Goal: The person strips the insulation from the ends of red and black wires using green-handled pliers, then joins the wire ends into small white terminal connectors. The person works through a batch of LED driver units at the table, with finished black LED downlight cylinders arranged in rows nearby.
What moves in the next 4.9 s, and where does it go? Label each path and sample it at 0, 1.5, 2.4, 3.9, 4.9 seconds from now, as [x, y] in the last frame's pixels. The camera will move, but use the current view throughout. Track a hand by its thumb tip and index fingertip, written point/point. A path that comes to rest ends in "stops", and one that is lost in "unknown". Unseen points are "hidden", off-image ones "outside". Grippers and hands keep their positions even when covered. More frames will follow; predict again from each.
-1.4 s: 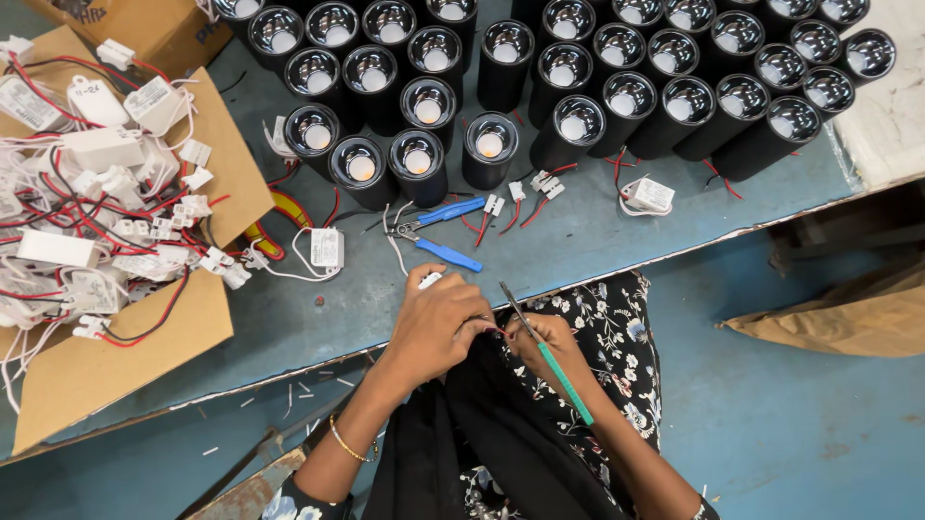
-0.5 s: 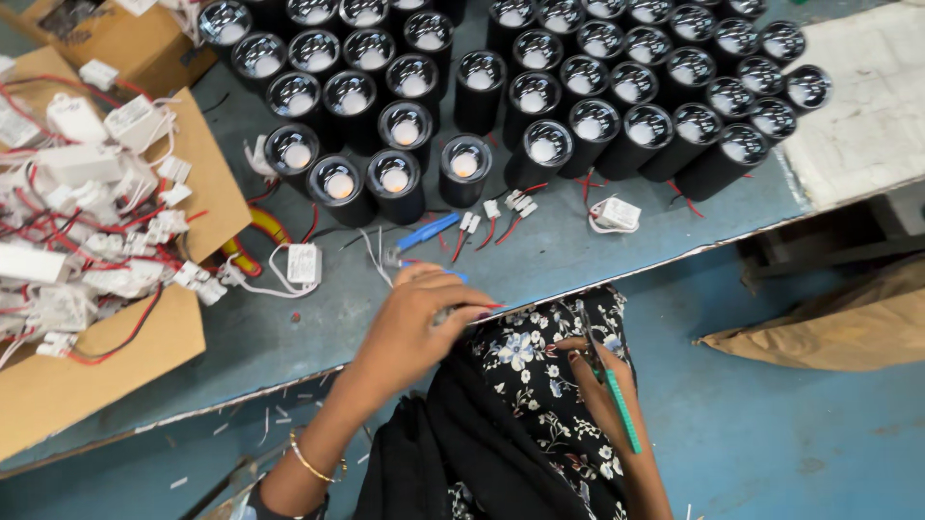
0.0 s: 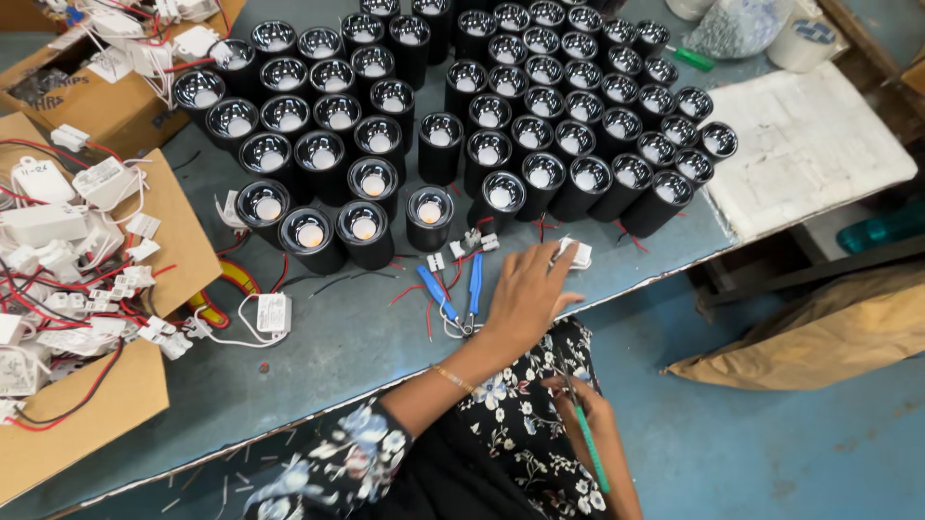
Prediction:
green-handled wire stripping pliers: [582, 419] [523, 431] [477, 416] [488, 428] [489, 423]
white LED driver with wires: [272, 313] hidden hidden [397, 380] [394, 380]
left hand: [581, 298]/[576, 242] [343, 296]/[349, 287] [410, 361]/[406, 359] [433, 370]/[439, 363] [441, 373]/[434, 365]
right hand: [557, 394]/[546, 385] [502, 474]/[481, 391] [449, 452]/[434, 390] [480, 404]/[440, 394] [480, 406]/[446, 387]

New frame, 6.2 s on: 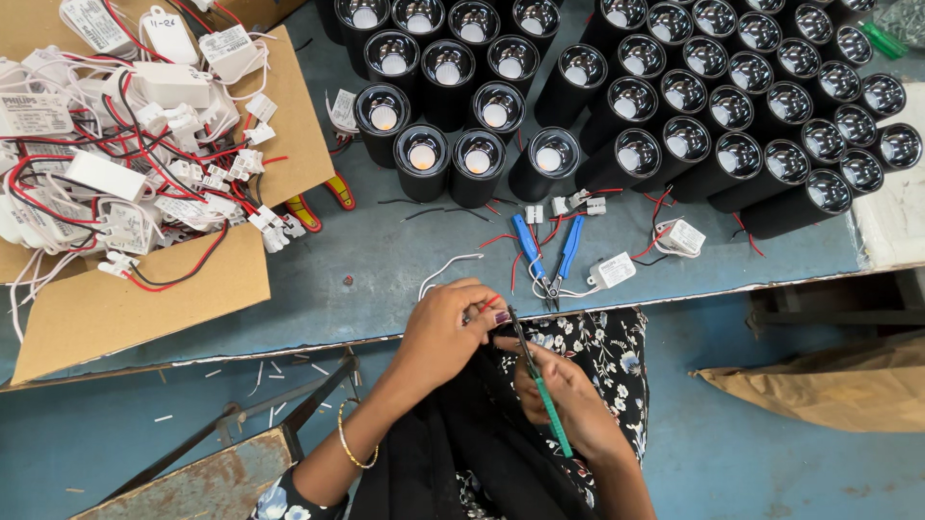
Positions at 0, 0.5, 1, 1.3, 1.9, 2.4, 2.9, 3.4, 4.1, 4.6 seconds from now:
green-handled wire stripping pliers: [539, 381] [621, 360] [528, 395] [526, 395] [527, 387] [534, 385] [548, 382] stops
right hand: [538, 371]/[500, 341] [607, 362]/[580, 307] [503, 437]/[520, 336] [500, 439]/[513, 338] [502, 421]/[511, 333] [512, 388]/[511, 325] [530, 415]/[506, 330] [521, 399]/[511, 330] [591, 333]/[510, 332] [577, 348]/[505, 332]

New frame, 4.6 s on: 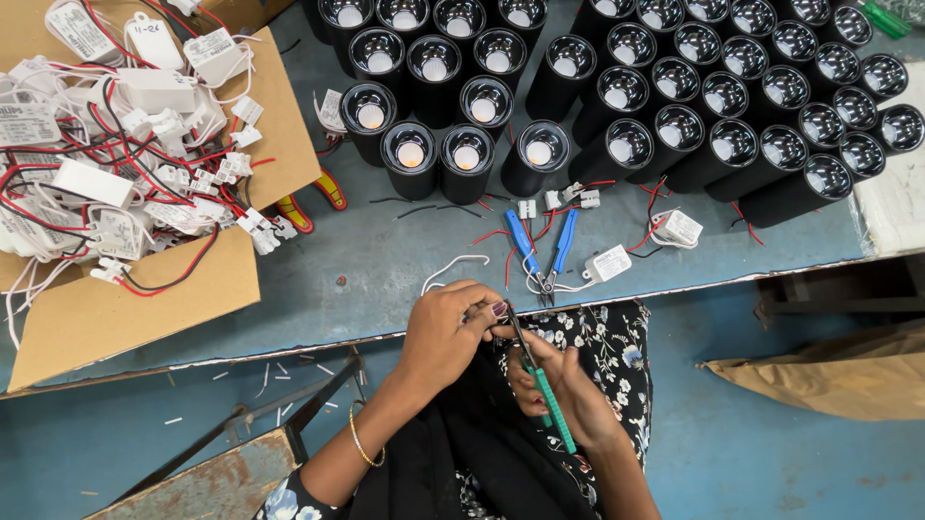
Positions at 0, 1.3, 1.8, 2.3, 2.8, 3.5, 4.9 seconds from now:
green-handled wire stripping pliers: [539, 376] [588, 351] [600, 362] [576, 356] [551, 344] [546, 374] [540, 374]
left hand: [492, 309]/[499, 307] [484, 311]/[495, 312] [503, 319]/[509, 315] [501, 327]/[503, 320] [501, 314]/[503, 311] stops
right hand: [571, 346]/[500, 330] [571, 352]/[545, 310] [548, 347]/[543, 319] [518, 332]/[517, 323] [523, 356]/[528, 311] [512, 398]/[499, 326] [518, 380]/[507, 325]

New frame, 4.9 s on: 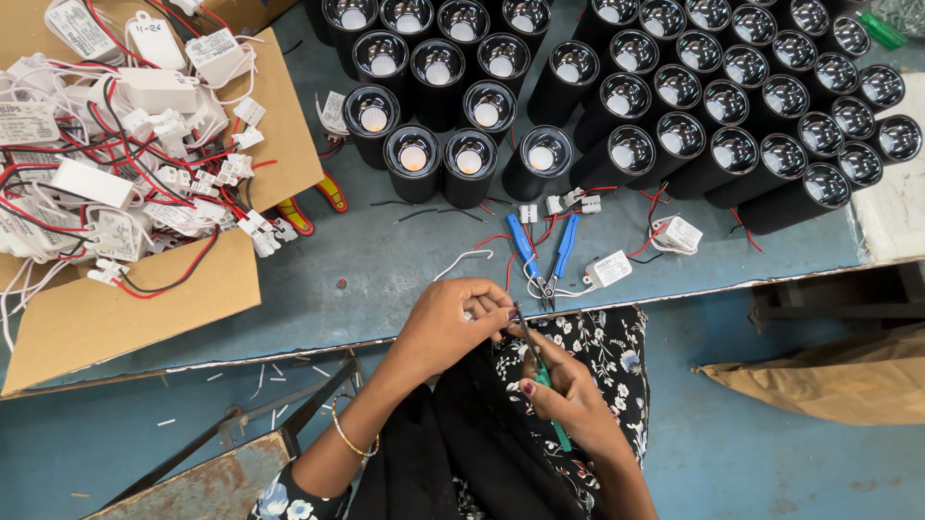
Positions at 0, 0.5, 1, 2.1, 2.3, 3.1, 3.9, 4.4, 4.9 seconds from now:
green-handled wire stripping pliers: [543, 378] [553, 378] [563, 375] [548, 379] [545, 376] [546, 380] [582, 363] [570, 367] [524, 363]
white LED driver with wires: hidden [462, 310] [457, 313] [462, 314] [463, 316] hidden hidden hidden [447, 276]
left hand: [508, 315]/[509, 314] [504, 313]/[507, 316] [499, 312]/[504, 315] [504, 311]/[507, 316] [505, 314]/[507, 318] [495, 319]/[503, 318] [499, 331]/[505, 336] [503, 336]/[507, 341] [487, 329]/[493, 331]
right hand: [522, 384]/[511, 328] [553, 375]/[507, 339] [536, 403]/[520, 325] [531, 398]/[503, 332] [522, 395]/[507, 332] [542, 360]/[503, 348] [538, 352]/[533, 322] [529, 350]/[522, 334] [513, 344]/[510, 336]

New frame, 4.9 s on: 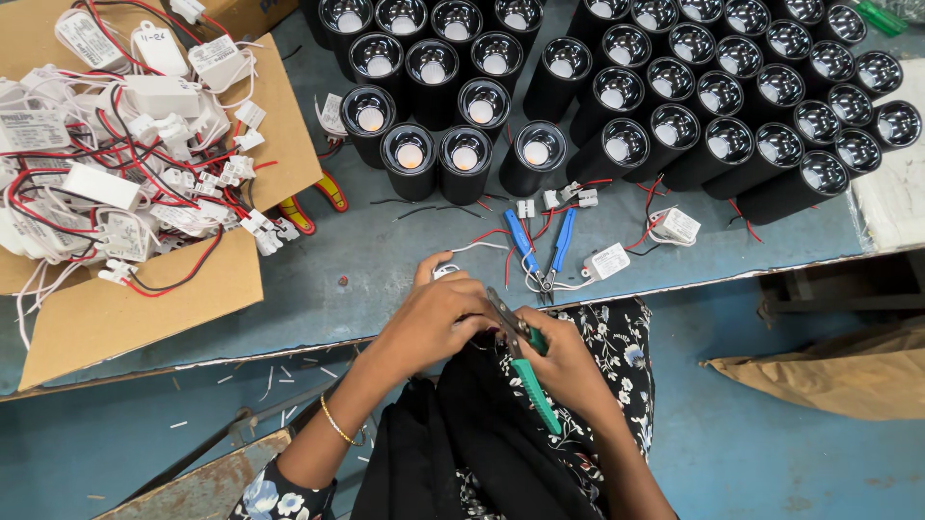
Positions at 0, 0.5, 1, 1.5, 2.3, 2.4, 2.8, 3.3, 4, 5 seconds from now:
green-handled wire stripping pliers: [523, 358] [524, 360] [529, 357] [532, 347] [542, 357] [543, 358] [548, 362] [556, 370] [551, 365] [554, 377]
white LED driver with wires: [445, 273] [455, 279] [464, 286] [464, 287] [457, 285] [457, 285] [461, 286] stops
left hand: [485, 324]/[492, 327] [478, 326]/[480, 323] [476, 330]/[478, 330] [477, 329]/[478, 326] [481, 333]/[482, 330] [484, 336]/[483, 332] [490, 340]/[487, 334] [488, 337]/[489, 337] [485, 336]/[488, 336] [484, 349]/[486, 343]
right hand: [511, 339]/[508, 332] [507, 340]/[488, 332] [500, 335]/[487, 338] [500, 332]/[496, 345] [507, 336]/[503, 344] [508, 338]/[504, 349] [512, 342]/[509, 350] [519, 352]/[504, 355] [512, 351]/[497, 357] [517, 358]/[517, 377]

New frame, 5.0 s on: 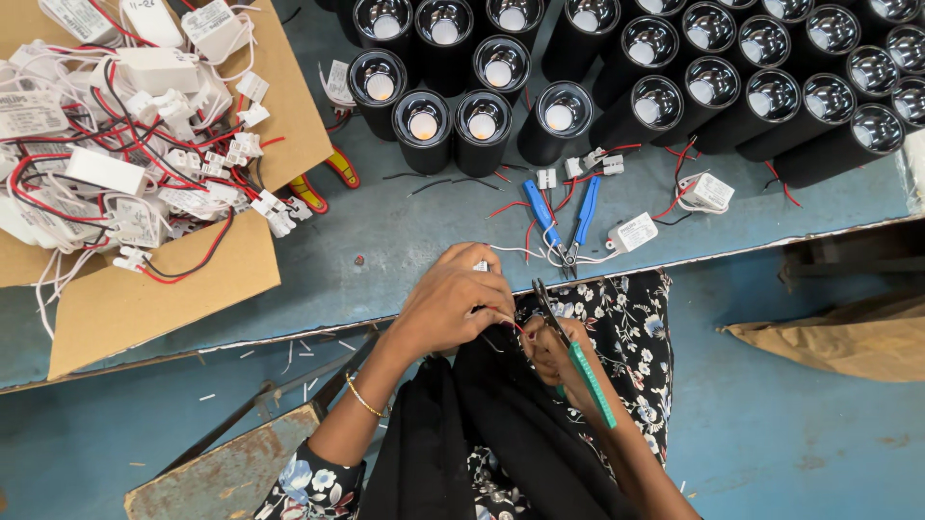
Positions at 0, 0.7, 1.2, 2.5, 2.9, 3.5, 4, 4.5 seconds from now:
green-handled wire stripping pliers: [572, 350] [591, 364] [597, 352] [583, 345] [569, 355] [576, 350] [549, 337] [555, 339]
white LED driver with wires: [480, 267] [476, 263] hidden [412, 228] stops
white LED driver with wires: [340, 82] [340, 82] [340, 82] [368, 110] [382, 220] hidden hidden hidden
left hand: [502, 324]/[504, 318] [503, 317]/[504, 310] [426, 219]/[424, 208] [363, 138]/[350, 116] [378, 179]/[386, 156] [503, 269]/[495, 255] [500, 275]/[499, 264] [505, 272]/[511, 264]
right hand: [535, 331]/[534, 350] [547, 329]/[537, 346] [559, 325]/[544, 319] [544, 323]/[532, 322] [531, 375]/[519, 332] [558, 343]/[542, 300] [525, 374]/[518, 282] [522, 362]/[519, 282]

